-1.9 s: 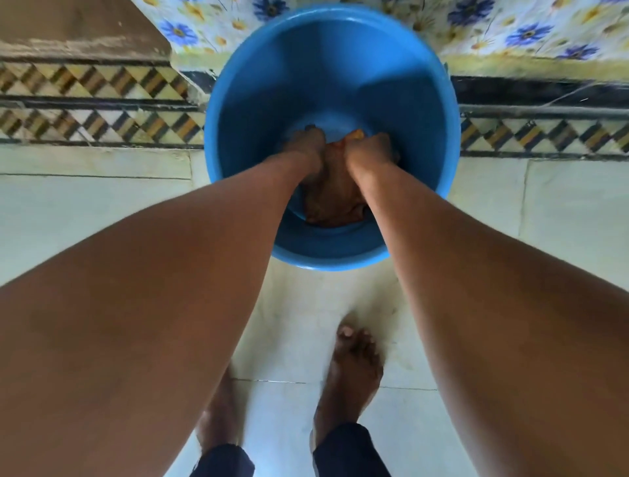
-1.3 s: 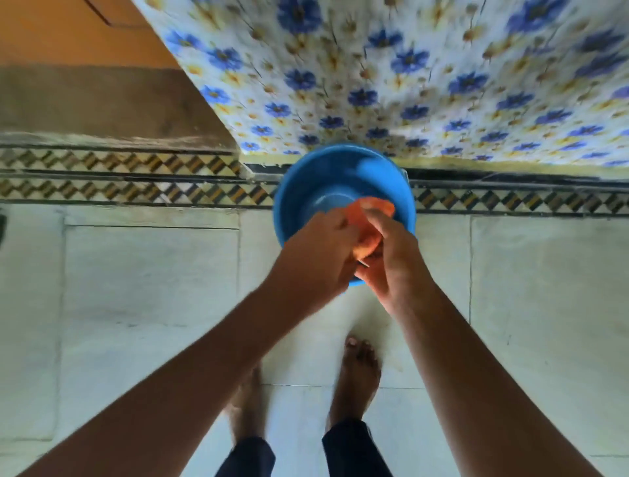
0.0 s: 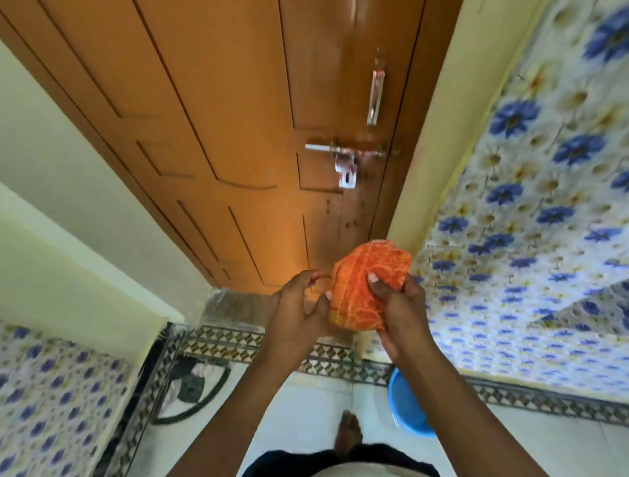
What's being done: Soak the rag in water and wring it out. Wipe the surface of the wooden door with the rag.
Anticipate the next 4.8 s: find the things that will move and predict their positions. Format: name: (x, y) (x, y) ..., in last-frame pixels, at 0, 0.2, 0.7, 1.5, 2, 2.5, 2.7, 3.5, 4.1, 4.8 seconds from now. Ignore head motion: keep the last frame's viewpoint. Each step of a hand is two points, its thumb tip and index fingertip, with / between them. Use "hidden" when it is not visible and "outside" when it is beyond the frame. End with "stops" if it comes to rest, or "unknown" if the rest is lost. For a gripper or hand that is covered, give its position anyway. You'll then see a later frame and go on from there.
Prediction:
orange rag: (368, 283) (367, 219) (399, 102) (383, 82) (381, 74) (387, 77) (384, 87) (382, 83) (384, 81) (387, 78)
left hand: (327, 292)/(328, 273) (316, 212)/(316, 188) (314, 72)/(327, 21) (318, 69)/(323, 23) stops
right hand: (367, 273)/(374, 261) (368, 211)/(373, 198) (393, 107)/(402, 96) (365, 104)/(378, 76) (366, 84)/(382, 71) (369, 97)/(385, 69) (369, 105)/(381, 81) (367, 97)/(386, 80) (366, 105)/(382, 73) (373, 97)/(391, 74)

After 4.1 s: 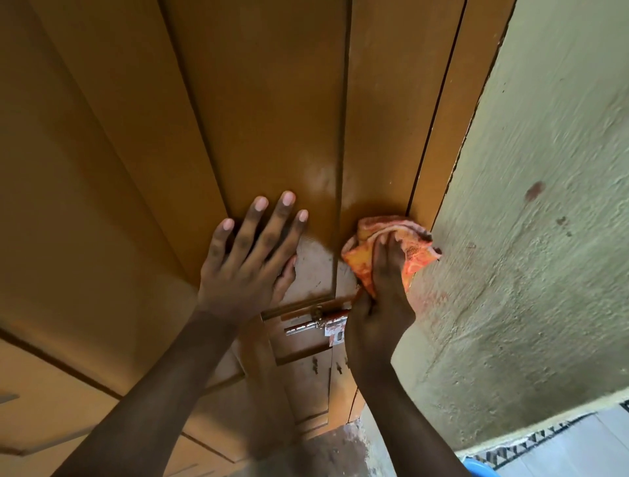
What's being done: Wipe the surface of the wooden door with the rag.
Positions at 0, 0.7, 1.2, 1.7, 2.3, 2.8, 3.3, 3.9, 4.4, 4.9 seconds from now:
orange rag: (388, 251) (392, 249) (395, 254) (390, 268) (365, 296) (367, 299) (388, 255) (380, 251) (390, 241) (390, 249)
right hand: (371, 279)/(385, 245) (381, 273)/(398, 244) (379, 281)/(395, 250) (366, 291)/(388, 262) (378, 287)/(368, 281) (379, 291)/(369, 293) (374, 280)/(392, 257) (371, 270)/(384, 244) (373, 269)/(387, 237) (371, 281)/(381, 244)

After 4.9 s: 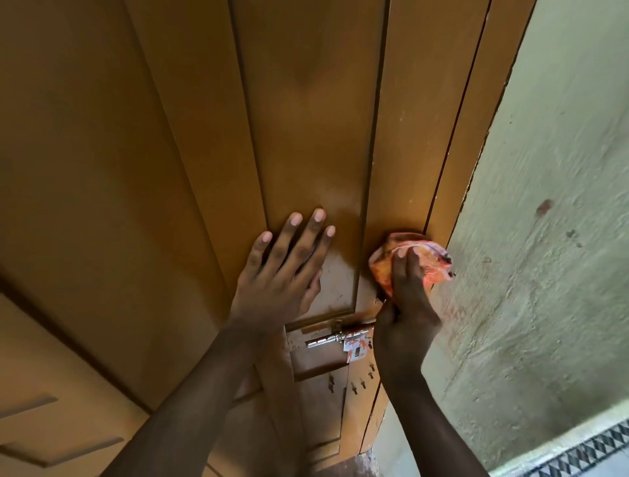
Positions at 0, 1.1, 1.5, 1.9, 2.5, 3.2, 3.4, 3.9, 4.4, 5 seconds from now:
orange rag: (409, 263) (400, 309) (402, 300) (394, 309) (442, 326) (406, 311) (391, 321) (372, 330) (369, 331) (362, 338)
left hand: (319, 266)/(325, 225) (319, 267)/(324, 227) (320, 267)/(325, 227) (320, 267)/(325, 228) (319, 266)/(325, 226) (283, 295)/(297, 259) (285, 294)/(299, 260) (290, 297)/(295, 262) (287, 294)/(296, 260) (304, 354)/(290, 332)
right hand: (392, 293)/(401, 258) (389, 322)/(402, 298) (401, 305)/(401, 288) (410, 312)/(395, 294) (456, 333)/(445, 318) (387, 332)/(396, 310) (372, 339)/(384, 317) (357, 359)/(368, 324) (348, 357)/(362, 322) (361, 365)/(373, 331)

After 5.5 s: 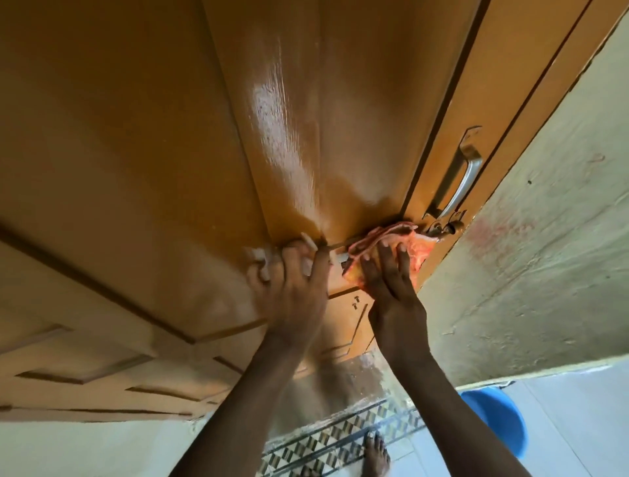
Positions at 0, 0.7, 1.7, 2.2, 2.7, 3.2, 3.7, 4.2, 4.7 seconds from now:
orange rag: (390, 253) (389, 258) (379, 263) (392, 287) (365, 263) (349, 282) (354, 284) (336, 286) (333, 307)
left hand: (320, 263)/(314, 249) (318, 265)/(317, 218) (315, 267)/(319, 215) (316, 265)/(318, 216) (317, 264)/(318, 216) (320, 262)/(317, 216) (292, 263)/(307, 219) (298, 265)/(309, 219) (300, 271)/(307, 220)
right hand: (383, 299)/(364, 256) (380, 302)/(366, 257) (372, 311)/(364, 266) (398, 305)/(398, 269) (353, 312)/(336, 272) (367, 289)/(362, 281) (370, 294)/(362, 280) (353, 284)/(338, 278) (356, 306)/(342, 299)

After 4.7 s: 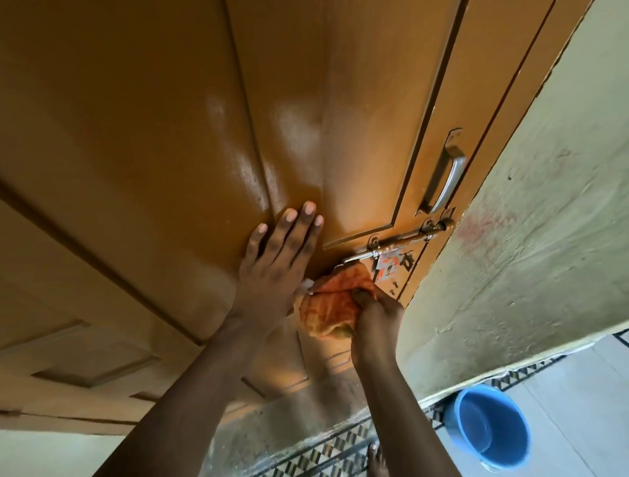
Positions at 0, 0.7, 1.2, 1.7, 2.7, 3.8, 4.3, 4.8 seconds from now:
orange rag: (336, 299) (405, 244) (418, 241) (402, 261) (430, 265) (400, 265) (391, 268) (382, 276)
left hand: (304, 267)/(311, 216) (344, 258)/(350, 254) (342, 262)/(350, 251) (342, 260)/(351, 253) (342, 260)/(352, 255) (343, 258)/(353, 252) (347, 263)/(353, 251) (350, 267)/(354, 253)
right hand: (357, 298)/(345, 290) (400, 285)/(396, 242) (404, 272)/(405, 238) (400, 269)/(396, 250) (434, 278)/(430, 258) (394, 280)/(395, 263) (383, 276)/(380, 262) (384, 284)/(374, 273)

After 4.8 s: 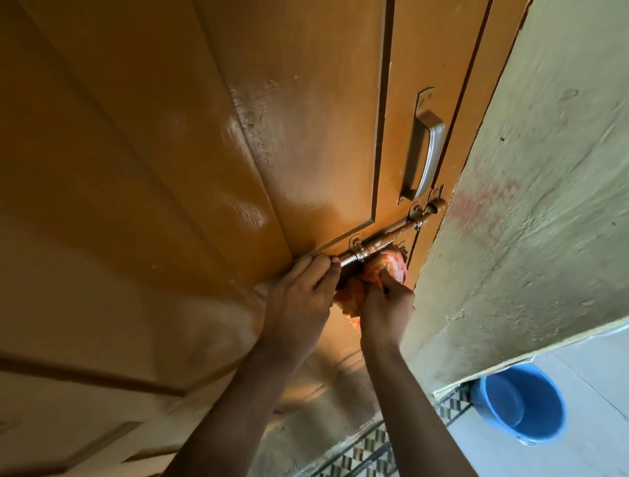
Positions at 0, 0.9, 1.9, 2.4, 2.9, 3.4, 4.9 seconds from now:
orange rag: (374, 279) (370, 284) (374, 276) (386, 262) (412, 231) (389, 247) (385, 288)
right hand: (377, 288)/(363, 277) (386, 282)/(375, 278) (379, 281)/(364, 274) (373, 301)/(376, 261) (397, 275)/(396, 230) (364, 287)/(362, 246) (375, 299)/(369, 277)

